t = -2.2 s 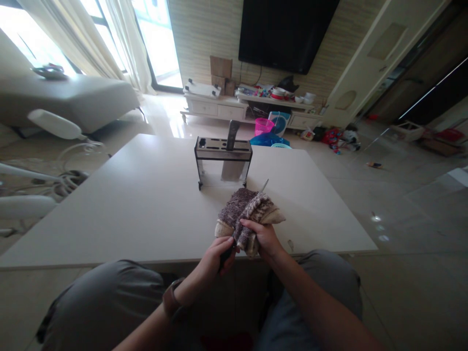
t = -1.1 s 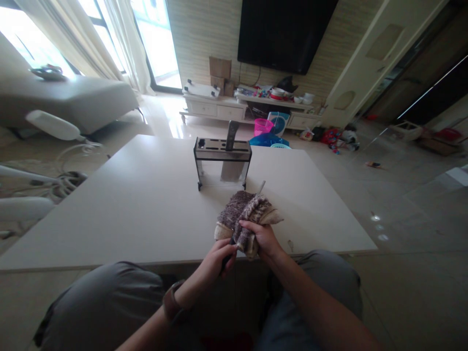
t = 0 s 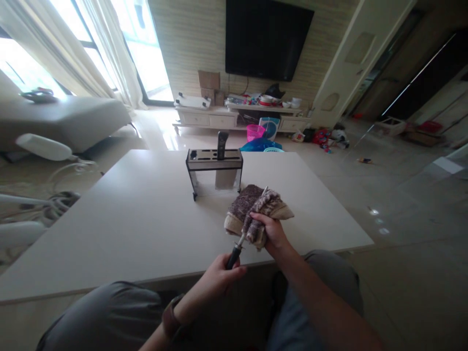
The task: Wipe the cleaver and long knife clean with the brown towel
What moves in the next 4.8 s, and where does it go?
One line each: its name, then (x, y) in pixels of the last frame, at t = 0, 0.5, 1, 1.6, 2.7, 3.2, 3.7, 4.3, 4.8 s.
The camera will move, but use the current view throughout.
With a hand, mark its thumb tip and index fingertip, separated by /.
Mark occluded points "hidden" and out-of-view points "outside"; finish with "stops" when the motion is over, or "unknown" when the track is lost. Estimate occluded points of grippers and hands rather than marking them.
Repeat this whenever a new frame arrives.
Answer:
brown patterned towel: (257, 210) (284, 195) (238, 225) (249, 215) (243, 219) (266, 202) (277, 197) (260, 207) (241, 224)
honing steel rod with black handle: (245, 234) (252, 243) (234, 231) (241, 229) (238, 228) (245, 236) (249, 241) (244, 239) (236, 231)
left hand: (249, 267)/(235, 267) (250, 288)/(235, 281) (244, 265)/(234, 263) (247, 270)/(231, 267) (243, 265)/(234, 263) (248, 273)/(233, 272) (248, 279)/(234, 276) (247, 273)/(233, 271) (245, 264)/(235, 262)
right hand: (250, 213)/(255, 211) (280, 195)/(283, 196) (230, 233)/(233, 227) (242, 220)/(247, 214) (234, 228)/(239, 222) (258, 206)/(265, 203) (270, 200)/(274, 200) (253, 211)/(258, 210) (233, 230)/(236, 224)

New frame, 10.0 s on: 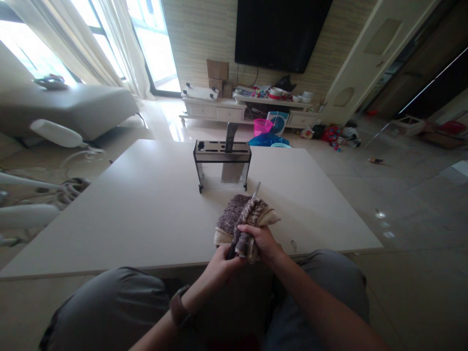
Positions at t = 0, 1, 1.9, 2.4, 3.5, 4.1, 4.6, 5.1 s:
brown patterned towel: (245, 221) (245, 221) (245, 221) (245, 222) (245, 222) (244, 222) (261, 208) (262, 198)
left hand: (249, 257)/(242, 256) (249, 256)/(241, 254) (249, 257)/(242, 257) (249, 256)/(243, 257) (248, 256)/(242, 257) (248, 256)/(241, 256) (247, 263)/(238, 262) (240, 259)/(226, 260)
right hand: (238, 226)/(240, 218) (238, 226)/(240, 219) (238, 226)/(240, 218) (237, 226)/(240, 218) (237, 225)/(240, 218) (237, 226)/(240, 221) (255, 209)/(259, 206) unknown

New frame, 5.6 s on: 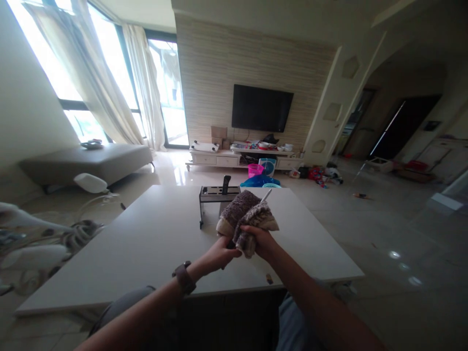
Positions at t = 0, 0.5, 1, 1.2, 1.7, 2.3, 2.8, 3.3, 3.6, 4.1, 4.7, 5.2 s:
brown patterned towel: (246, 215) (257, 198) (267, 206) (253, 209) (258, 205) (255, 210) (242, 214) (270, 208) (244, 217) (250, 209) (253, 213) (250, 208)
honing steel rod with black handle: (243, 226) (232, 218) (227, 219) (233, 218) (233, 222) (227, 213) (235, 221) (233, 221) (234, 218) (236, 221) (235, 216) (237, 221)
left hand: (242, 252)/(240, 245) (227, 236)/(217, 237) (224, 235)/(214, 240) (228, 239)/(217, 243) (227, 242)/(216, 244) (224, 232)/(213, 239) (225, 245)/(216, 246) (227, 242)/(215, 246) (228, 240)/(218, 245) (232, 245)/(222, 245) (229, 240)/(220, 244) (232, 244)/(224, 246)
right hand: (241, 226)/(242, 224) (252, 202)/(255, 200) (263, 203)/(263, 204) (249, 211)/(249, 210) (253, 206)/(256, 205) (250, 210)/(251, 209) (238, 219)/(244, 216) (264, 205)/(267, 203) (238, 221)/(242, 219) (245, 215)/(250, 212) stops

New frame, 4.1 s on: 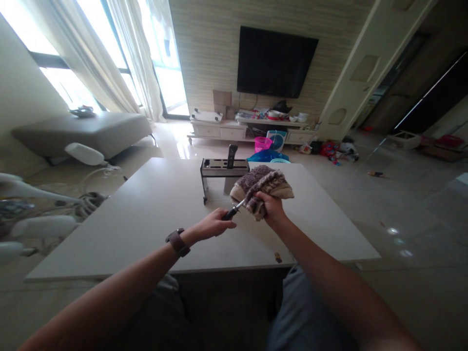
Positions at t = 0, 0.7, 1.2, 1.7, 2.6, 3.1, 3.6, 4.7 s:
brown patterned towel: (261, 186) (264, 190) (260, 185) (271, 182) (291, 177) (271, 183) (289, 175) (247, 197)
honing steel rod with black handle: (244, 200) (243, 194) (245, 199) (237, 190) (248, 205) (246, 199) (246, 206) (244, 203)
left hand: (239, 226)/(228, 226) (236, 221)/(225, 225) (239, 225)/(230, 226) (234, 217)/(224, 222) (240, 230)/(229, 231) (236, 224)/(226, 229) (232, 221)/(223, 232) (236, 222)/(228, 228)

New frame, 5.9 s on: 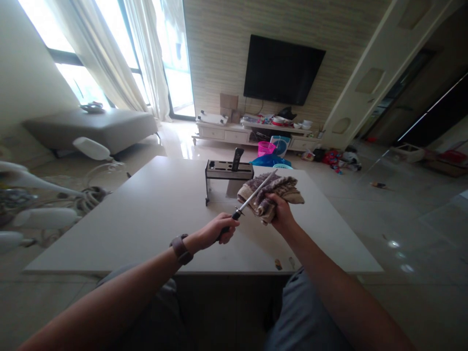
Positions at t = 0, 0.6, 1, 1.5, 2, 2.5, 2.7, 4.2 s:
brown patterned towel: hidden (251, 202) (252, 202) (251, 203) (252, 203) (251, 204) (251, 203) (275, 192)

